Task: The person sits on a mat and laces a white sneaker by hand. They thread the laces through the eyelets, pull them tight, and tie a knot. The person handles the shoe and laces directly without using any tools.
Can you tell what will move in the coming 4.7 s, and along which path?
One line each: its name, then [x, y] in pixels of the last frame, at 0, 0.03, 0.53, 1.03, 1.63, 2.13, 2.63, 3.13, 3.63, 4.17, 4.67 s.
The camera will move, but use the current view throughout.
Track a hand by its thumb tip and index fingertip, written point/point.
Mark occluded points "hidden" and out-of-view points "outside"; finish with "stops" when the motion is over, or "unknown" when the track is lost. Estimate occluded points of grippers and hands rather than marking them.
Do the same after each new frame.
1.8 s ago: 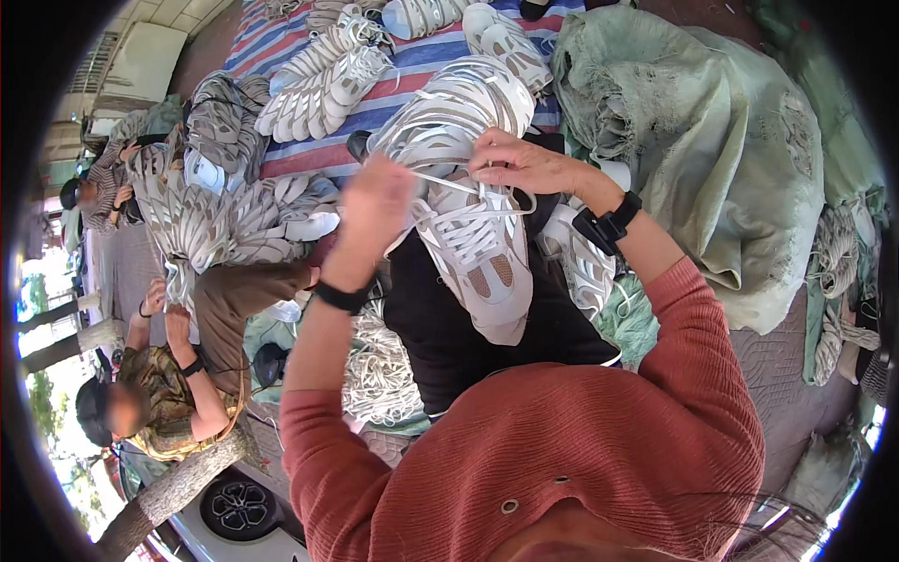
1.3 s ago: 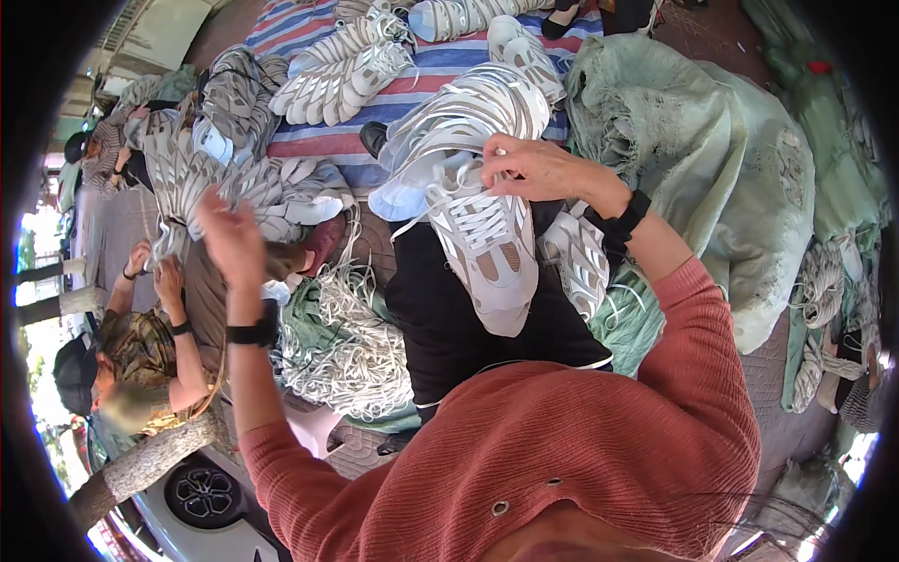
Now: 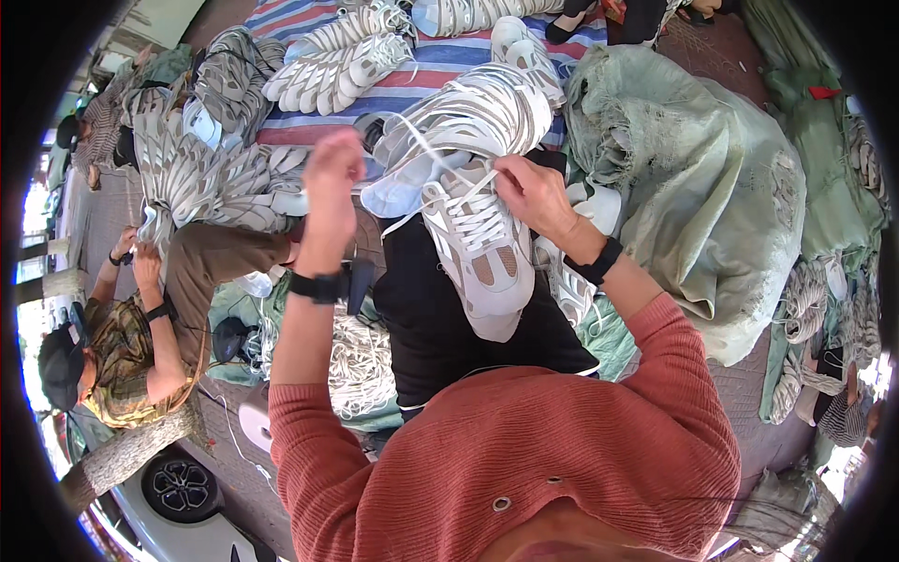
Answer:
left hand: [355, 150]/[353, 131] [377, 161]/[377, 144] [460, 207]/[457, 198] [431, 219]/[425, 217] [475, 163]/[461, 173] [302, 221]/[309, 224] [406, 209]/[408, 210] [429, 209]/[428, 209] [442, 204]/[440, 213] [429, 224]/[421, 215] [440, 198]/[437, 187]
right hand: [502, 177]/[503, 168] [500, 178]/[501, 170] [508, 188]/[503, 178] [490, 178]/[480, 172] [608, 112]/[589, 116] [621, 131]/[605, 127] [461, 170]/[453, 169] [463, 197]/[444, 194] [460, 201]/[446, 196] [486, 143]/[481, 148] [560, 128]/[557, 141]

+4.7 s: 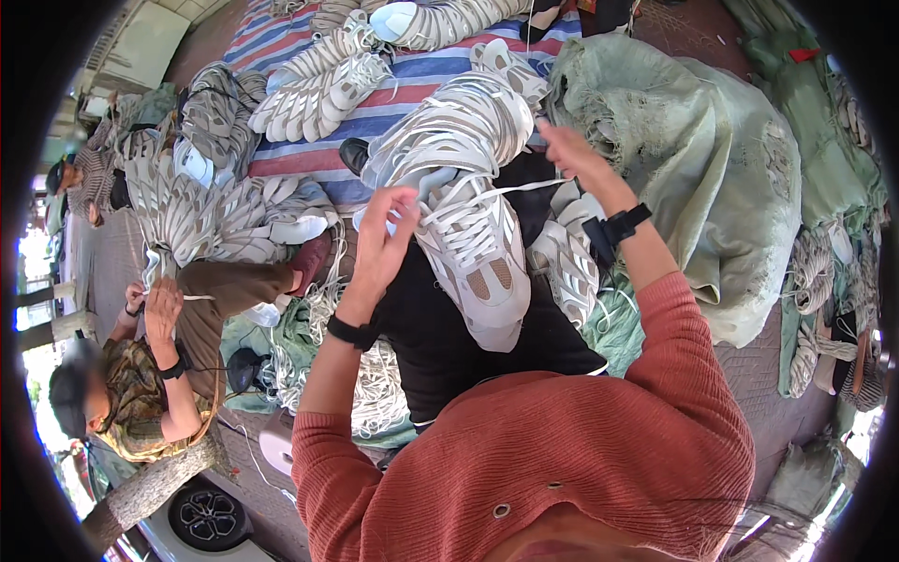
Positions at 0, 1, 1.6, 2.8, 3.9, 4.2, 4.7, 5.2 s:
white and beige sneaker upper: [476, 261] [484, 262] [481, 266] [473, 264] [412, 200] [398, 200] [390, 200] [373, 223]
white shoelace: [466, 225] [470, 231] [478, 237] [460, 222] [444, 182] [425, 185] [399, 190] [377, 195]
left hand: [429, 216]/[424, 205] [438, 194]/[436, 191] [471, 204]/[477, 190] [308, 223]/[303, 220] [432, 204]/[416, 191] [460, 223]/[422, 197] [540, 239]/[495, 188] [521, 245]/[471, 198]
right hand: [543, 129]/[541, 143] [493, 197]/[494, 205] [495, 196]/[497, 202] [506, 196]/[484, 188] [479, 198]/[455, 159] [453, 180]/[421, 147] [430, 163]/[419, 157] [419, 213]/[379, 205]

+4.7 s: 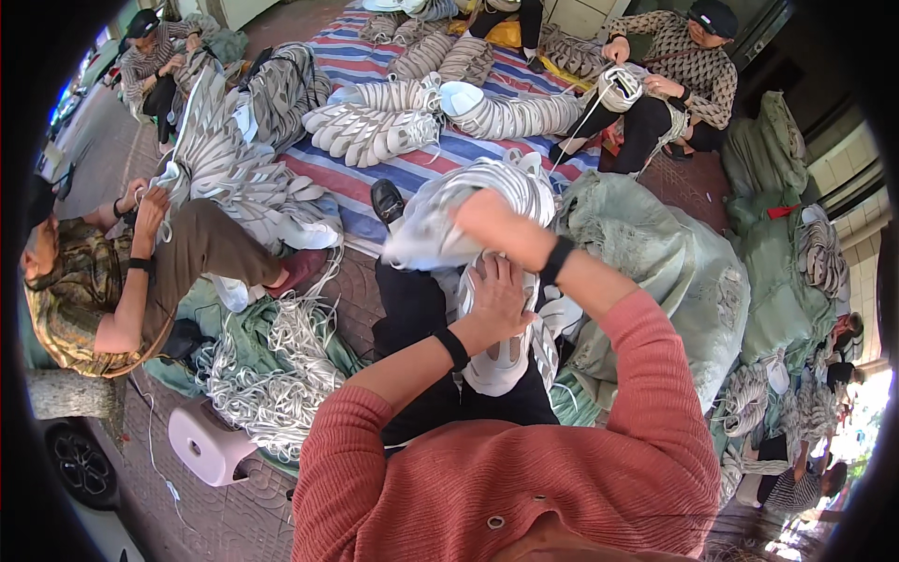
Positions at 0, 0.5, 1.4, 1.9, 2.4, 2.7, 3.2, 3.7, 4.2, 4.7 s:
white and beige sneaker upper: [428, 236] [395, 253] [420, 244] stops
white shoelace: [425, 236] [401, 233] hidden hidden hidden hidden hidden hidden hidden hidden
white shoelace: hidden hidden [477, 427] [477, 427] [477, 427] [477, 427] [473, 433] [473, 411] [515, 291] [513, 311]
left hand: [527, 314]/[506, 262] [512, 314]/[487, 263] [474, 276]/[464, 251] [497, 298]/[482, 257] [496, 296]/[481, 252] [495, 301]/[483, 260] [432, 343]/[436, 339] [512, 387]/[517, 385] [335, 310]/[338, 324] [487, 286]/[485, 284]
right hand: [462, 223]/[454, 216] [430, 263]/[398, 243] [496, 258]/[483, 245] [523, 257]/[506, 258] [518, 263]/[502, 254] [511, 265]/[500, 258] [520, 438]/[527, 429] [539, 396]/[541, 399] [692, 283]/[696, 281] [518, 291]/[501, 272]

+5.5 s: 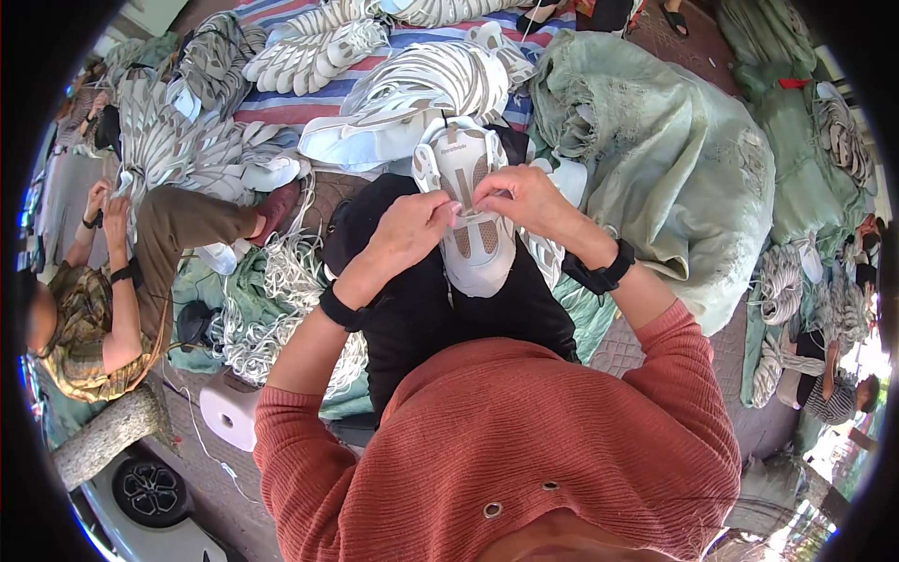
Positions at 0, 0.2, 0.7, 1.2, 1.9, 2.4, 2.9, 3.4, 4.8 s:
white shoelace: [469, 214] [471, 217] [469, 219] [467, 219] [428, 214] [403, 190] [458, 183] [455, 185] [416, 178]
left hand: [453, 209]/[445, 221] [452, 208]/[436, 213] [452, 214]/[436, 217] [447, 217]/[444, 204] [433, 213]/[434, 203] [339, 197]/[337, 177] [177, 165]/[173, 161] [379, 95]/[411, 80] [367, 100]/[360, 93]
right hand: [484, 207]/[480, 200] [489, 206]/[491, 200] [490, 207]/[492, 204] [487, 209]/[486, 204] [454, 207]/[454, 202] [454, 209]/[451, 193] [692, 99]/[684, 91] [396, 93]/[397, 69] [426, 96]/[409, 84]

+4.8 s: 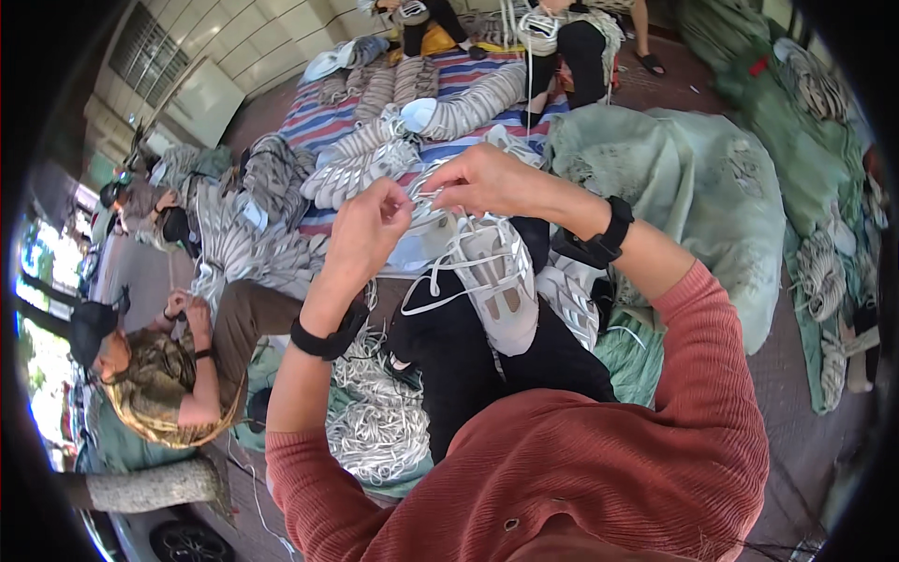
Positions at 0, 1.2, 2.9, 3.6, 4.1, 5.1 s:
white shoelace: [449, 264] [453, 261] [389, 253] [496, 279] stops
left hand: [406, 212]/[401, 207] [420, 167]/[436, 180] [137, 168]/[141, 160] [227, 431]/[227, 429] [344, 332]/[348, 325] [475, 298]/[472, 303]
right hand: [442, 203]/[430, 196] [428, 125]/[418, 133] [483, 283]/[484, 282] [714, 148]/[717, 151] [723, 196]/[710, 187] [489, 281]/[487, 284]

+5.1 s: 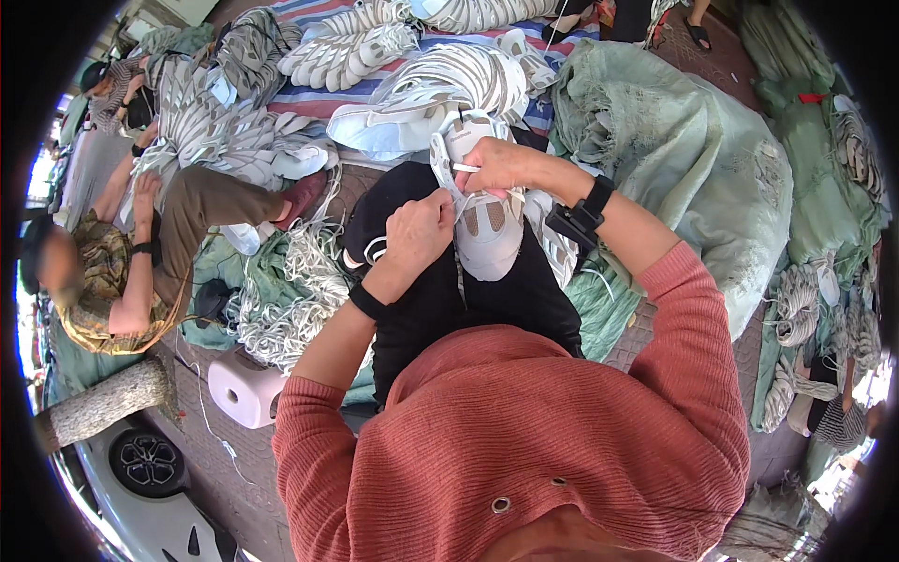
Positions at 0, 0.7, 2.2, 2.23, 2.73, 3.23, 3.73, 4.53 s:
white and beige sneaker upper: [480, 201] [459, 203] [467, 215] [466, 215] [475, 191] [470, 203] [468, 198] [467, 188]
white shoelace: [471, 190] [452, 184] [434, 196] [433, 196] [484, 170] [460, 189] [458, 193] [487, 164]
left hand: [448, 205]/[442, 210] [432, 192]/[425, 199] [426, 204]/[424, 193] [426, 206]/[424, 193] [441, 203]/[443, 170] [442, 203]/[437, 197] [431, 203]/[432, 205] [438, 210]/[442, 183]
right hand: [469, 189]/[465, 191] [435, 181]/[449, 176] [440, 196]/[439, 183] [437, 197]/[438, 185] [608, 64]/[616, 63] [468, 172]/[475, 164] [487, 181]/[485, 175] [639, 53]/[630, 52]

